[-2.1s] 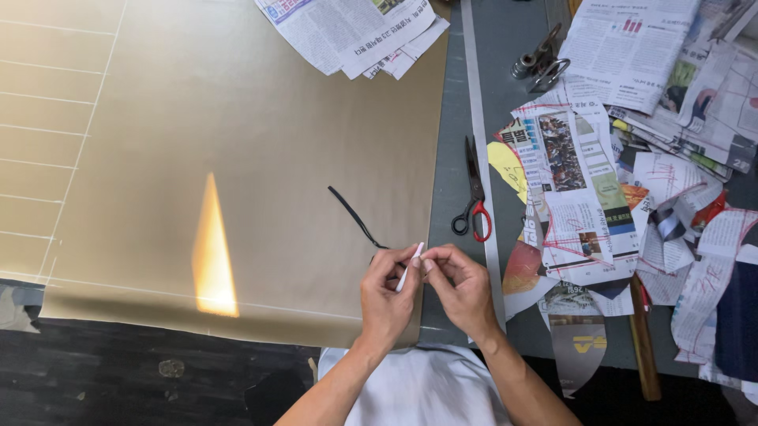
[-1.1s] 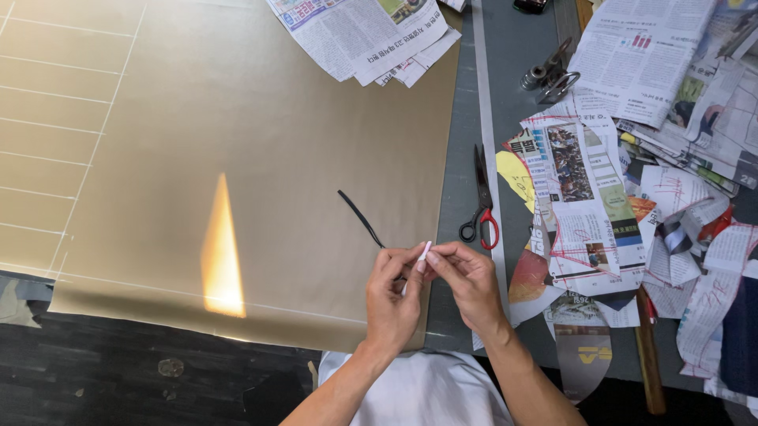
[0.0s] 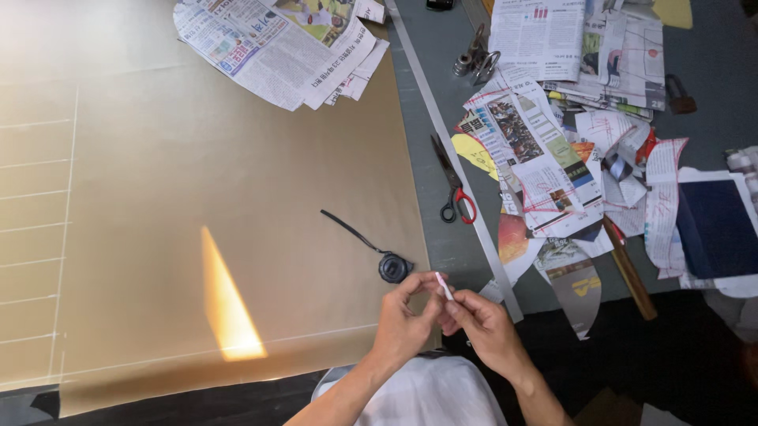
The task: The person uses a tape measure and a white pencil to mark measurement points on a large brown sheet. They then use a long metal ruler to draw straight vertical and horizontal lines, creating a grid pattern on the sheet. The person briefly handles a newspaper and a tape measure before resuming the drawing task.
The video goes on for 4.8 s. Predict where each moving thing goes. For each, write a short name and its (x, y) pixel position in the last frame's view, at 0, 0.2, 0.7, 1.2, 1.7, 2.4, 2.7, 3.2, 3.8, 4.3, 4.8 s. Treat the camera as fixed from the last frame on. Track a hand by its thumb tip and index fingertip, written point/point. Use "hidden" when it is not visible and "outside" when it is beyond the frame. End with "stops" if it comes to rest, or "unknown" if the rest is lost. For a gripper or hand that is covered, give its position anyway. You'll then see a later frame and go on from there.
white peel-off marking pencil: (447, 290) (448, 297) (441, 302) (435, 301) (444, 296) (457, 291) (462, 287) (459, 292) (459, 278) (464, 270) (468, 259)
thin white paper strip: hidden hidden hidden (426, 290) (429, 290) (425, 284) (422, 281) (407, 270) (398, 262) (397, 250) (401, 247)
left hand: (438, 292)/(440, 277) (436, 298)/(443, 288) (429, 299)/(438, 294) (418, 291)/(424, 293) (415, 297)/(417, 295) (393, 289)/(394, 290) (386, 288)/(388, 287) (362, 280)/(363, 282) (341, 276)/(344, 275) (336, 274)/(340, 275) (332, 274)/(336, 275)
right hand: (450, 303)/(438, 304) (453, 315)/(442, 310) (446, 316)/(434, 308) (445, 304)/(434, 308) (451, 300)/(438, 298) (451, 298)/(456, 284) (454, 292)/(459, 277) (464, 271)/(446, 268) (460, 264)/(446, 256) (465, 253)/(460, 237) (481, 238)/(465, 234)

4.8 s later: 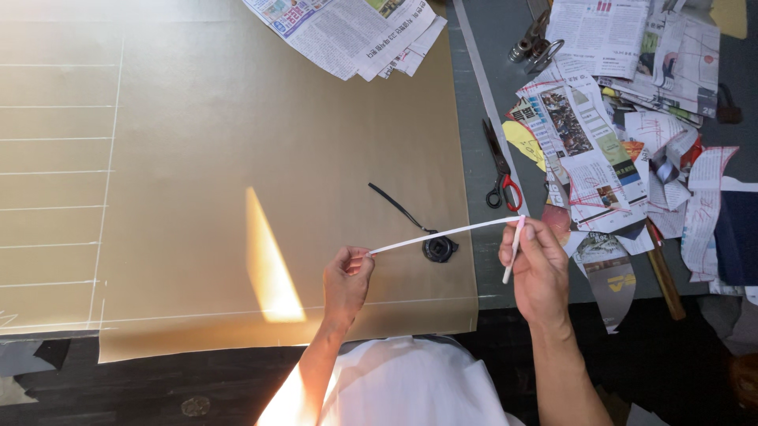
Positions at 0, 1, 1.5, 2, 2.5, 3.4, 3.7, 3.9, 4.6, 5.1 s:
white peel-off marking pencil: (514, 248) (534, 249) (520, 234) (402, 273) (380, 289) (419, 270) (413, 278) (416, 272) (416, 266) (394, 272)
red and black scissors: (501, 173) (501, 173) (501, 173) (501, 173) (514, 153) (456, 249) (448, 261) (454, 268) (450, 285) (512, 232)
left hand: (369, 254)/(372, 256) (351, 252)/(353, 252) (332, 315)/(338, 317) (403, 289)/(394, 253) (391, 283)/(387, 251) (431, 285)/(419, 254) (423, 293)/(420, 268) (425, 289)/(425, 263) (422, 281)/(424, 251) (394, 276)/(402, 272)
right hand: (530, 229)/(513, 224) (534, 222)/(536, 206) (539, 211)/(523, 194) (409, 261)/(402, 249) (506, 148)/(520, 134) (422, 256)/(426, 250) (423, 253)/(425, 264) (431, 258)/(429, 267) (437, 268)/(435, 282) (506, 203)/(504, 203)

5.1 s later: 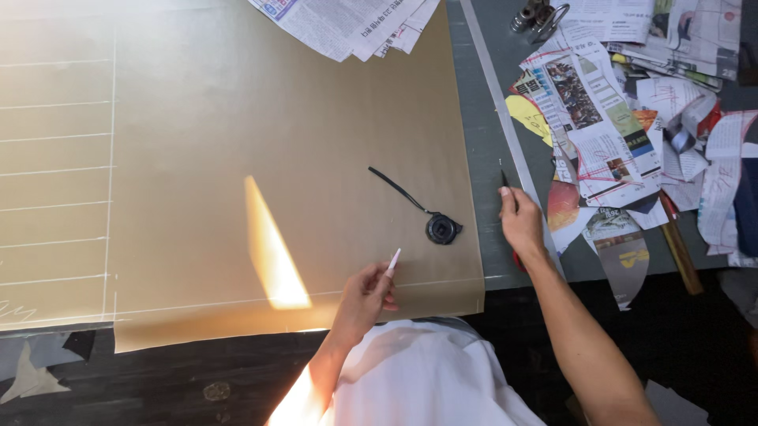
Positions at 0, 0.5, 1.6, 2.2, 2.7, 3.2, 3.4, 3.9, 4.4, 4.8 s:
white peel-off marking pencil: (390, 267) (406, 244) (614, 65) outside (703, 5) (745, 21) (719, 39) (723, 34) outside hidden
red and black scissors: (513, 219) (513, 201) stops
newspaper sheet with small red chart: (604, 19) (604, 19) (604, 19) outside outside outside stops
left hand: (390, 272)/(399, 267) (398, 232)/(399, 227) (412, 224)/(419, 224) (400, 223)/(407, 226) (396, 218)/(404, 225) (399, 218)/(406, 229) (403, 214)/(410, 223) (404, 206)/(410, 215) (396, 217)/(402, 225) (390, 221)/(397, 230)
right hand: (503, 190)/(501, 190) (406, 247)/(401, 217) (610, 67)/(611, 57) outside outside (729, 10)/(723, 13) (702, 22)/(699, 25) (707, 21)/(703, 22) outside outside

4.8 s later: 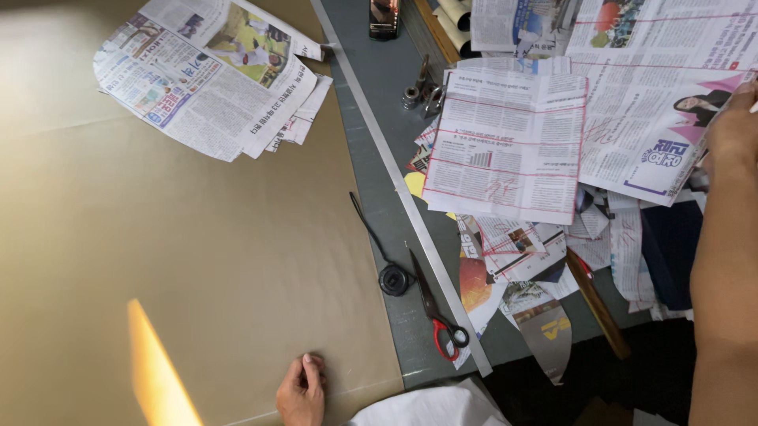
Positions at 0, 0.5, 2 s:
newspaper pattern piece with woman's photo: (651, 101) (687, 105) (355, 321)
left hand: (308, 356)/(319, 362) (313, 353)/(323, 360) (292, 367)/(278, 351)
right hand: (744, 81)/(735, 81) (756, 52)/(751, 53) (389, 276)/(391, 272)

